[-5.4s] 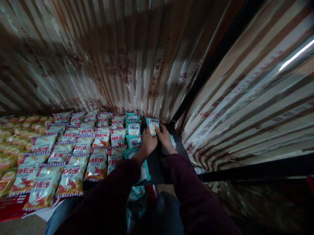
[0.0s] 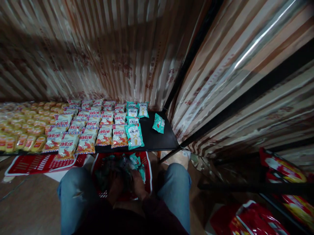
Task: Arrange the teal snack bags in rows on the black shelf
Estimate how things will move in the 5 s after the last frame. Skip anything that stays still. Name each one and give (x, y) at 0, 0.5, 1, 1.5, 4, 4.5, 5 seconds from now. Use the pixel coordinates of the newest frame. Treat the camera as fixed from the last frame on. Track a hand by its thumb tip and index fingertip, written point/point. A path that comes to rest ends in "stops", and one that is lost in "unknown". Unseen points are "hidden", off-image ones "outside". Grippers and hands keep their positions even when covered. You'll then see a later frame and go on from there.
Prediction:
left hand: (119, 182)/(123, 180) (122, 179)/(124, 179) (123, 182)/(125, 183) (120, 177)/(115, 168) unknown
right hand: (132, 179)/(128, 171) (134, 180)/(130, 172) (134, 179)/(130, 173) (139, 175)/(136, 168) (145, 167)/(143, 167) (145, 168)/(142, 168) (142, 157)/(145, 153)

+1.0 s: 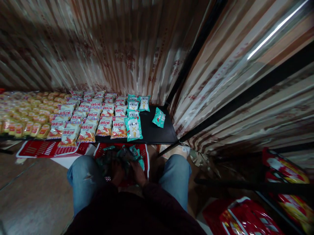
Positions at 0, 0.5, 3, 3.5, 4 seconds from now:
left hand: (123, 171)/(124, 172) (119, 166)/(115, 158) unknown
right hand: (132, 169)/(129, 163) (137, 165)/(135, 159) (144, 159)/(142, 159) (143, 159)/(141, 159) (142, 149)/(144, 146)

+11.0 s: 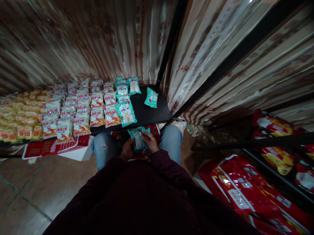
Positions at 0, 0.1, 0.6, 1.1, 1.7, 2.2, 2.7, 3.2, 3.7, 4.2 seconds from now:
teal snack bag: (138, 140) (138, 140) (140, 141) (142, 139) (143, 137) (144, 137) (143, 138) (145, 135) (144, 125) (144, 113)
left hand: (135, 138)/(136, 135) (136, 138)/(137, 135) (137, 139)/(140, 135) (137, 137)/(141, 133) (142, 138)/(140, 132) (141, 138)/(139, 132) (141, 133)/(142, 132) (143, 129)/(142, 130) (142, 122)/(141, 120) (141, 117)/(138, 113)
right hand: (142, 137)/(141, 133) (143, 137)/(142, 134) (145, 138)/(144, 136) (148, 137)/(147, 137) (149, 137)/(147, 132) (143, 142)/(144, 135) (147, 139)/(146, 133) (148, 135)/(146, 134) (148, 124)/(147, 125) (148, 112)/(146, 114)

